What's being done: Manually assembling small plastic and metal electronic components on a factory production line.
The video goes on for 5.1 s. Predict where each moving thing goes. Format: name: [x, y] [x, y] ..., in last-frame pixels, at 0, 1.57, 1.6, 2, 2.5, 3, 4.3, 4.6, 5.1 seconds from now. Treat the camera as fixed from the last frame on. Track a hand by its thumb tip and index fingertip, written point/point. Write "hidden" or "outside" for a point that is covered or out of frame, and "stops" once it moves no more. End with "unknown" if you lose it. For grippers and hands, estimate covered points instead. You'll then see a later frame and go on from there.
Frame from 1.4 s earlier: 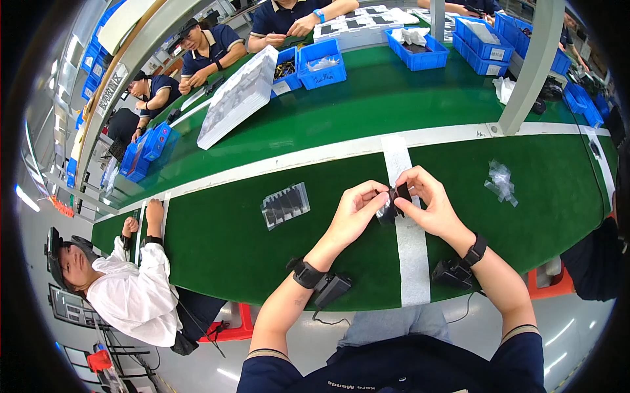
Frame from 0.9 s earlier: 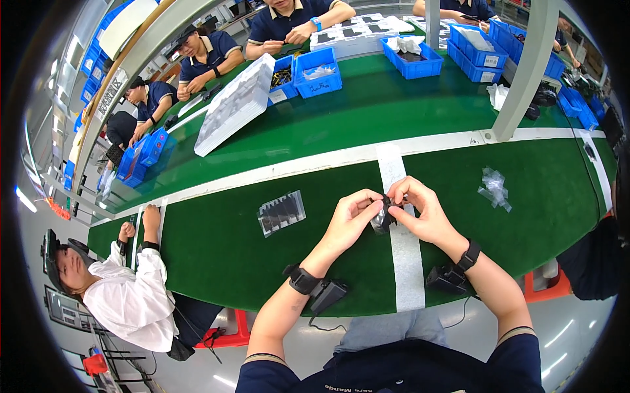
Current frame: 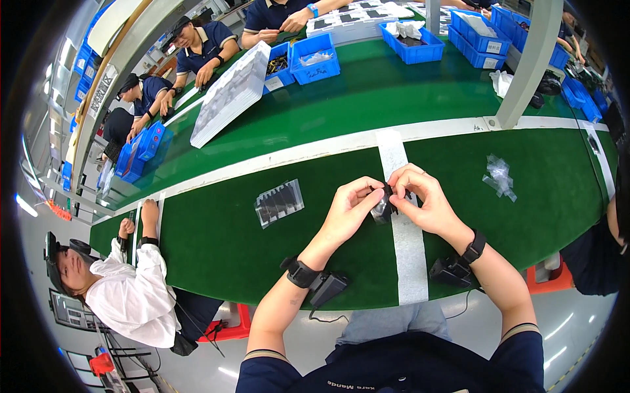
left hand: [382, 192]/[386, 191] [399, 234]/[363, 156] [399, 236]/[364, 156] [399, 236]/[369, 156] [399, 236]/[367, 155] [398, 238]/[371, 157] [397, 242]/[378, 163] [398, 244]/[379, 164] unknown
right hand: [393, 199]/[402, 197] [392, 199]/[384, 190] [391, 200]/[384, 190] [388, 198]/[382, 190] [390, 196]/[383, 190] [390, 196]/[383, 192] [388, 200]/[380, 196] [387, 201]/[379, 197] [385, 207]/[378, 204]

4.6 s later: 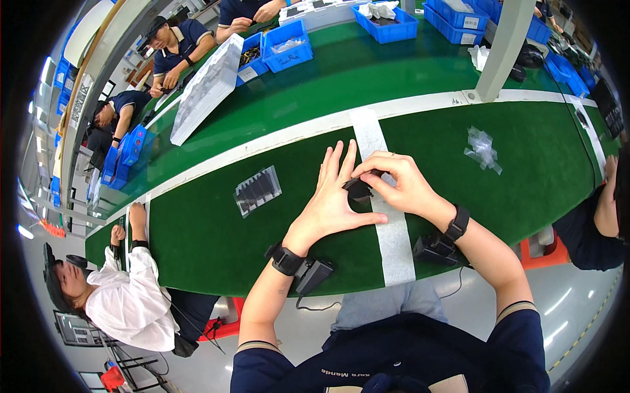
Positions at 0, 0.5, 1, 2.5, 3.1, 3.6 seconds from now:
black component assembly with clear film: [359, 190] [358, 196] [359, 187] [360, 157] [379, 179] [381, 174]
right hand: [365, 180]/[356, 176] [363, 186]/[356, 184] [365, 180]/[357, 174] [374, 157]/[375, 128] [381, 144]/[384, 115] [385, 144]/[387, 121]

